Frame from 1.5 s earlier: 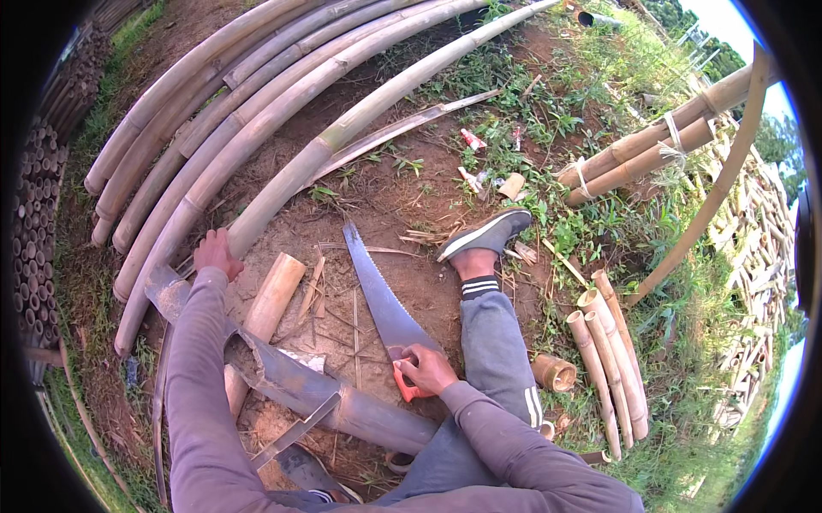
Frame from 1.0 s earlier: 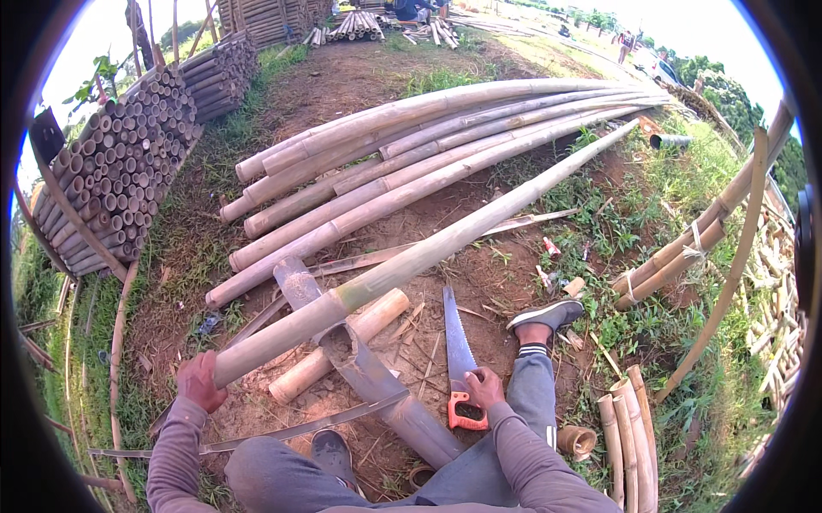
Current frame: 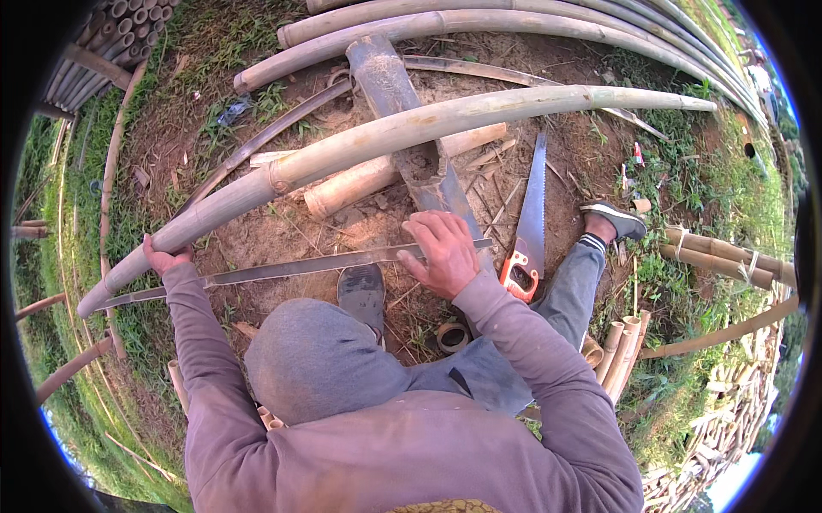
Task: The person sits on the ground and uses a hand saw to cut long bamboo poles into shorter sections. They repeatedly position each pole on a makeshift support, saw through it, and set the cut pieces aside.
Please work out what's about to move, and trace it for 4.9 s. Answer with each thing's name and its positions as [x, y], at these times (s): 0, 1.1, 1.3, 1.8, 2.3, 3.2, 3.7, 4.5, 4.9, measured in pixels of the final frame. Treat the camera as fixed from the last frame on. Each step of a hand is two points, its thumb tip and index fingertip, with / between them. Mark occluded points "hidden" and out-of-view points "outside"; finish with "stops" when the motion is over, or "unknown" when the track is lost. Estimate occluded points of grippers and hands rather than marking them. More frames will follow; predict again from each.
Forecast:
long pale bamboo pole: [417, 126] [328, 114] [296, 119] [266, 140] [266, 140] [266, 140] [377, 84] [452, 93] [406, 158]
thin flat bamboo strip: [289, 269] [268, 293] [249, 288] [230, 252] [234, 201] [258, 174] [314, 124] [352, 102] [292, 179]
left hand: [145, 233]/[154, 231] [219, 144]/[229, 148] [224, 147]/[226, 161] [298, 256]/[274, 237] [337, 195]/[311, 176] [399, 167]/[367, 149] [378, 131]/[365, 93] [347, 125]/[357, 84] [268, 211]/[269, 170]
right hand: [405, 256]/[408, 224] [430, 277]/[436, 270] [443, 263]/[432, 257] [462, 200]/[457, 186] [522, 161]/[519, 133] [565, 138]/[565, 113] [544, 95]/[543, 71] [526, 184]/[542, 163] [530, 213]/[541, 194]

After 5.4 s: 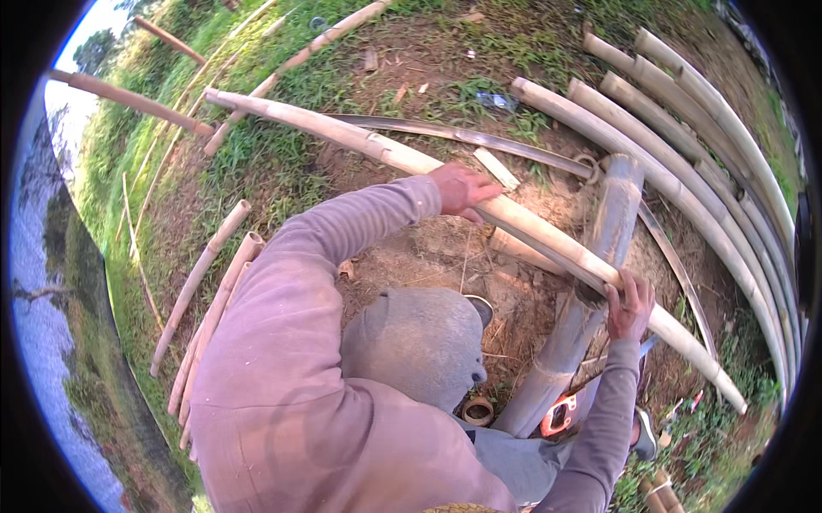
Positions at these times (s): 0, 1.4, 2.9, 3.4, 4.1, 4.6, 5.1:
long pale bamboo pole: [546, 250] [565, 253] [581, 261] [579, 256] [575, 253] [579, 243] [590, 257]
hand saw with orange handle: [591, 392] [591, 392] [578, 426] [560, 413] [562, 406] [560, 439] [603, 366]
thin flat bamboo strip: [443, 177] [504, 212] [531, 239] [524, 236] [515, 231] [490, 249] [515, 338]
left hand: [475, 222]/[497, 190] [519, 246]/[535, 220] [524, 224]/[539, 213] [524, 221]/[540, 208] [522, 221]/[540, 209] [491, 233]/[506, 217] [594, 254]/[586, 223]
right hand: [608, 289]/[621, 269] [601, 287]/[614, 270] [513, 474]/[530, 467] [505, 468]/[521, 463] [517, 467]/[524, 460] [507, 495]/[516, 487] [557, 425]/[587, 416]

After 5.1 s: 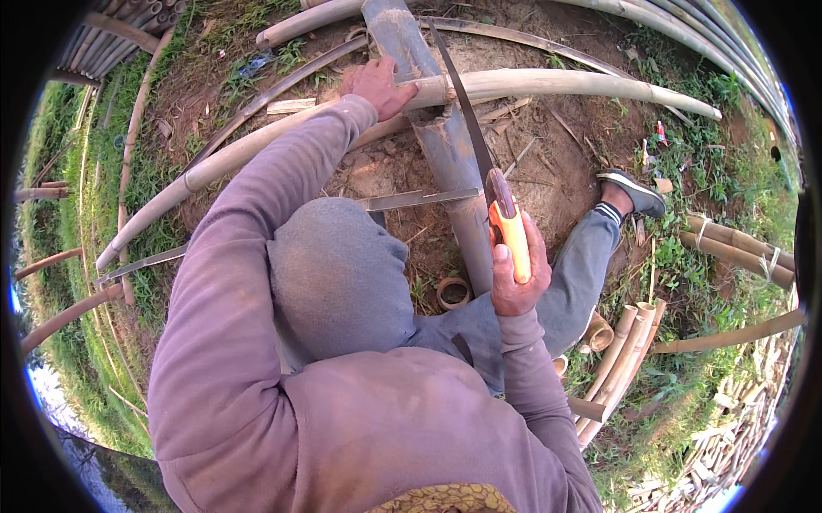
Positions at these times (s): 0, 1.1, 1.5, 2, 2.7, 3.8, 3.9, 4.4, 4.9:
long pale bamboo pole: [417, 92] [399, 100] [400, 97] [394, 99] [398, 97] [406, 99] stops
hand saw with orange handle: [483, 156] [466, 143] [468, 142] [474, 157] [457, 116] [481, 114] [483, 122] [470, 80] [468, 71]
left hand: [413, 86]/[388, 72] [439, 92]/[401, 78] [440, 87]/[401, 72] [440, 89]/[401, 73] [438, 86]/[400, 71] [380, 123]/[371, 96] [378, 122]/[367, 97] [380, 120]/[371, 96] [383, 120]/[374, 97]
right hand: [499, 247]/[526, 215] [487, 229]/[507, 197] [495, 224]/[511, 194] [499, 229]/[513, 199] [483, 191]/[498, 164] [496, 183]/[517, 161] [500, 201]/[521, 179] [496, 148]/[517, 125] [493, 142]/[510, 123]

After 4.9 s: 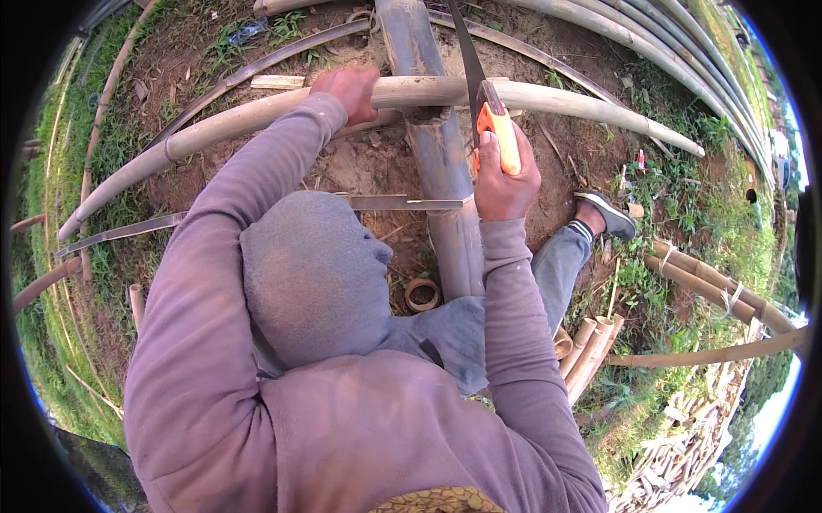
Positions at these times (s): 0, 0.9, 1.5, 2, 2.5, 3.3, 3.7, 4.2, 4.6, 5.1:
hand saw with orange handle: [475, 77] [490, 216] [484, 171] [484, 203] [485, 215] [475, 79] [479, 119] [477, 80] [481, 101] [485, 150]
right hand: [487, 153]/[506, 135] [494, 284]/[508, 259] [494, 244]/[508, 224] [490, 277]/[510, 253] [489, 283]/[513, 256] [489, 140]/[501, 128] [489, 199]/[505, 180] [499, 146]/[510, 138] [505, 188]/[511, 189] [504, 233]/[508, 229]

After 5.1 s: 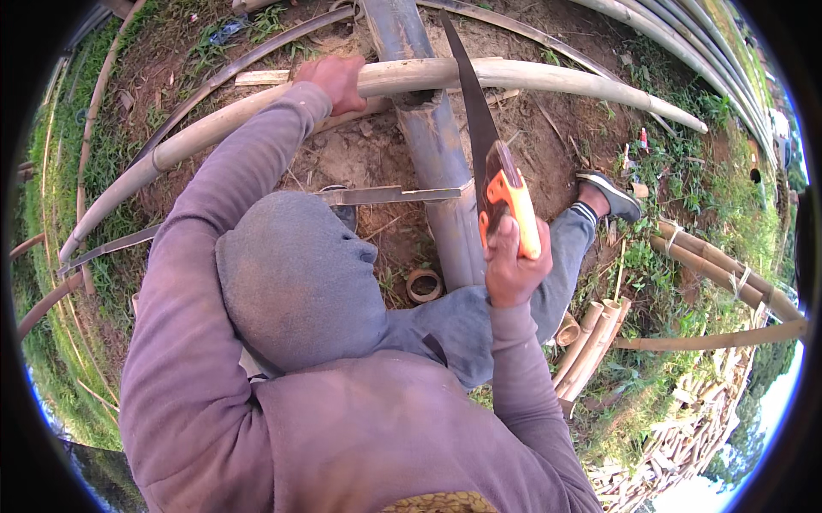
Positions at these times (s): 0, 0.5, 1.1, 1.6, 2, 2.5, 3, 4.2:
hand saw with orange handle: [484, 135] [485, 162] [476, 92] [481, 142] [490, 209] [487, 185] [478, 157] [488, 210]
right hand: [507, 223]/[511, 218] [498, 242]/[505, 235] [494, 176]/[501, 179] [493, 223]/[503, 222] [497, 298]/[504, 292] [498, 269]/[506, 262] [490, 239]/[499, 238] [492, 292]/[501, 286]

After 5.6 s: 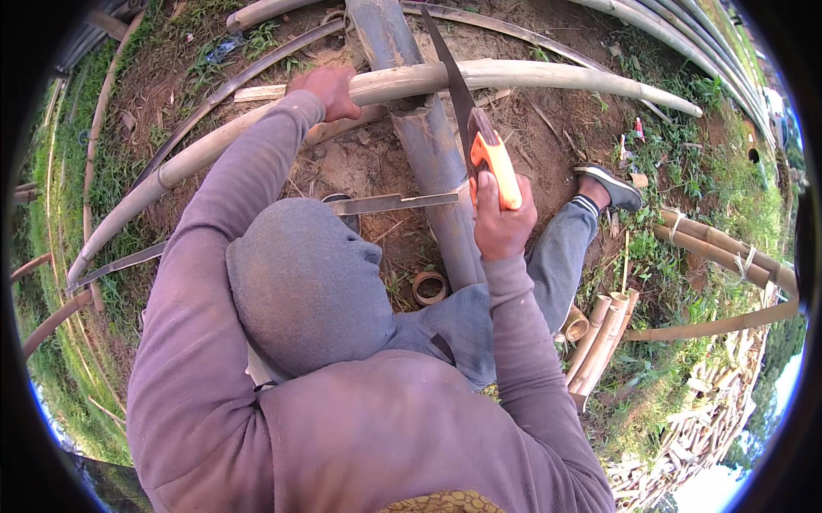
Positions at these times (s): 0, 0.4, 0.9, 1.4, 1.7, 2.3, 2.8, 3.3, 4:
hand saw with orange handle: [465, 105] [461, 62] [462, 80] [464, 100] [473, 160] [483, 194] [476, 183] [472, 155] [480, 188]
right hand: [484, 177]/[492, 179] [479, 123]/[489, 126] [482, 152]/[489, 157] [484, 176]/[494, 178] [488, 238]/[498, 235] [493, 275]/[502, 269] [488, 262]/[498, 258] [488, 231]/[496, 230] [493, 261]/[501, 257]

